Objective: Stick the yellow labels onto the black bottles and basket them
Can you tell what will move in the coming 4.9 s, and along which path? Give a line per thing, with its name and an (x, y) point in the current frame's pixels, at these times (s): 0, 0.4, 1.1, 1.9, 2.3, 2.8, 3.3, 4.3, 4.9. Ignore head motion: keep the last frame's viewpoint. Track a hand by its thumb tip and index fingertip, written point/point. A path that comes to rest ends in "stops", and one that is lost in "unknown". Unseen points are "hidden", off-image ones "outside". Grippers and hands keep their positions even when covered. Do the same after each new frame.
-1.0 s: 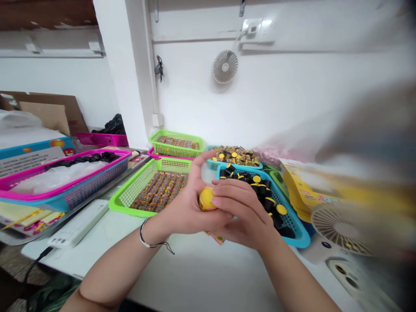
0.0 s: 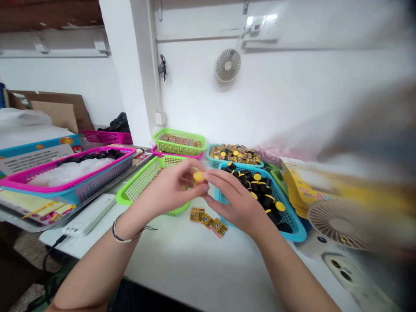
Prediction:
black bottle with yellow cap and label: (198, 179) (166, 188) hidden hidden hidden hidden hidden hidden hidden
black bottle with yellow cap: hidden hidden hidden (235, 190) (240, 170) (246, 159) (241, 169) (231, 182) (222, 173)
yellow printed sleeve label: hidden hidden hidden hidden (214, 207) (222, 171) (220, 175) (217, 185) (220, 178)
left hand: (209, 188)/(205, 172) (169, 194)/(170, 193) (192, 209)/(198, 205) (196, 223)/(199, 228) (209, 206)/(222, 202) (224, 177)/(220, 157) (213, 180)/(220, 151) (234, 195)/(208, 141) (232, 178)/(205, 142)
right hand: (212, 197)/(207, 175) (245, 199)/(246, 200) (253, 225)/(246, 219) (235, 195)/(232, 190) (239, 175)/(242, 167) (251, 162)/(250, 150) (252, 165)/(245, 156) (233, 191)/(236, 168) (221, 195)/(221, 166)

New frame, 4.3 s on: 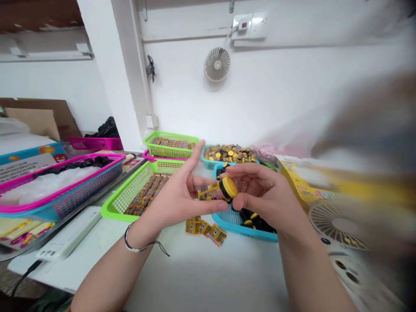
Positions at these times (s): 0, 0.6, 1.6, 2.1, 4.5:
black bottle with yellow cap: (225, 189) (215, 179) (201, 206) (204, 209) (202, 212)
yellow printed sleeve label: (209, 192) (213, 184) hidden hidden hidden
left hand: (229, 204)/(198, 143) (225, 185)/(196, 144) (230, 224)/(212, 156) (236, 223)/(203, 153) unknown
right hand: (228, 200)/(229, 173) (215, 204)/(213, 171) (205, 224)/(197, 209) (207, 224)/(200, 216) (210, 229)/(201, 219)

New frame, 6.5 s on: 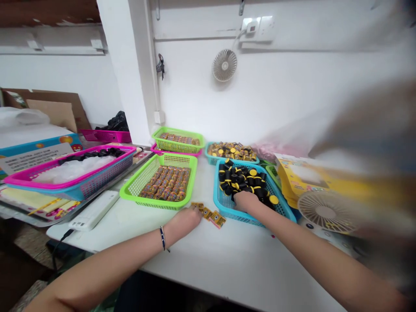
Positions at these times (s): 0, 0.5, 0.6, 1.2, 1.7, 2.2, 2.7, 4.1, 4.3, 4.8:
black bottle with yellow cap: hidden (230, 164) (230, 165) (247, 157) (255, 153) (253, 161) (238, 155) (224, 166) (224, 164) (221, 162)
yellow printed sleeve label: hidden (206, 175) (211, 169) (215, 161) (220, 166) (221, 167) (222, 169) (212, 169) (212, 168) (213, 165)
left hand: (193, 214)/(196, 219) (205, 176)/(212, 173) (211, 170)/(213, 164) (213, 165)/(210, 138) (215, 167)/(211, 137) (217, 171)/(212, 138) (215, 171)/(213, 138) (223, 178)/(208, 130) (221, 177)/(211, 135) (218, 174)/(217, 146)
right hand: (233, 208)/(235, 202) (233, 172)/(230, 158) (234, 171)/(230, 159) (248, 151)/(242, 143) (263, 148)/(253, 138) (255, 144)/(253, 152) (242, 151)/(247, 148) (228, 176)/(231, 166) (226, 172)/(229, 159) (220, 178)/(222, 163)

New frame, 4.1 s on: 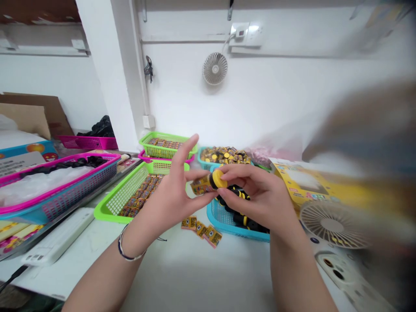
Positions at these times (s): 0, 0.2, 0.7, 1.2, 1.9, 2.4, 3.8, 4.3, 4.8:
black bottle with yellow cap: (217, 179) (217, 177) (212, 174) (206, 176) (196, 191) (206, 183) (214, 200) (210, 196) (209, 198)
yellow printed sleeve label: (202, 185) (201, 183) (203, 180) (203, 181) (194, 197) (202, 192) hidden hidden hidden
left hand: (216, 194)/(195, 136) (214, 192)/(198, 142) (210, 188)/(207, 155) (216, 186)/(186, 141) (218, 209)/(220, 160) (222, 197)/(216, 161) (204, 202)/(214, 171) (193, 197)/(205, 161) (199, 197)/(210, 160)
right hand: (222, 192)/(226, 181) (219, 188)/(222, 171) (213, 194)/(214, 177) (205, 194)/(203, 169) (194, 207)/(196, 187) (201, 202)/(205, 177) (207, 207)/(208, 198) (210, 214)/(211, 190) (216, 200)/(213, 206)

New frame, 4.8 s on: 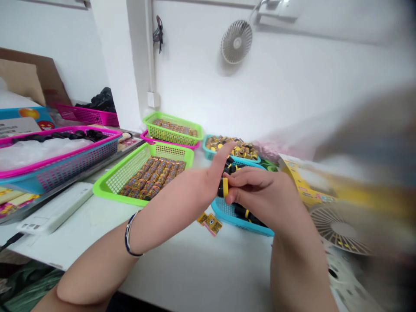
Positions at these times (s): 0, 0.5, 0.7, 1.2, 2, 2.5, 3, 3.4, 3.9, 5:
black bottle with yellow cap: (222, 187) (223, 180) (218, 171) (216, 183) (217, 198) (221, 181) (223, 173) (249, 160) (238, 173) (239, 180)
yellow printed sleeve label: hidden (214, 186) (215, 179) (212, 190) (206, 202) (217, 189) (210, 183) (195, 164) (204, 184) (216, 198)
left hand: (209, 185)/(229, 145) (235, 187)/(226, 144) (241, 186)/(230, 142) (253, 207)/(249, 152) (259, 229)/(255, 144) (253, 201)/(235, 144) (229, 191)/(213, 130) (218, 173)/(223, 134) (237, 196)/(236, 162) (248, 233)/(235, 148)
right hand: (230, 191)/(228, 197) (231, 183)/(229, 176) (219, 212)/(226, 166) (216, 202)/(223, 178) (214, 222)/(221, 196) (220, 203)/(234, 172) (224, 189)/(222, 163) (255, 161)/(241, 152) (247, 170)/(229, 157) (243, 182)/(247, 175)

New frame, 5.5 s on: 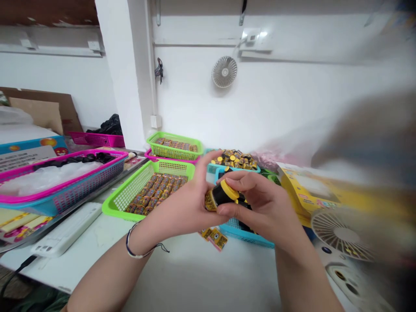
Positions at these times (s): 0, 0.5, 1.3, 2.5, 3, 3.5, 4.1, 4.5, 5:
black bottle with yellow cap: (225, 193) (213, 199) (219, 188) (204, 220) (217, 181) (221, 185) (220, 191) (245, 189) (246, 190)
yellow printed sleeve label: (211, 201) (205, 205) (212, 201) (194, 225) (208, 189) (191, 175) (199, 177) (221, 177) (218, 185)
left hand: (229, 213)/(220, 153) (232, 226)/(229, 160) (241, 210)/(225, 156) (235, 259)/(241, 168) (224, 194)/(204, 146) (184, 145)/(188, 136) (171, 151)/(201, 142) (216, 183)/(211, 184) (229, 207)/(233, 194)
right hand: (222, 208)/(233, 195) (230, 215)/(214, 194) (214, 206)/(218, 177) (221, 241)/(215, 217) (218, 193)/(213, 175) (219, 199)/(217, 177) (217, 205)/(217, 169) (241, 200)/(241, 171) (242, 200)/(242, 176)

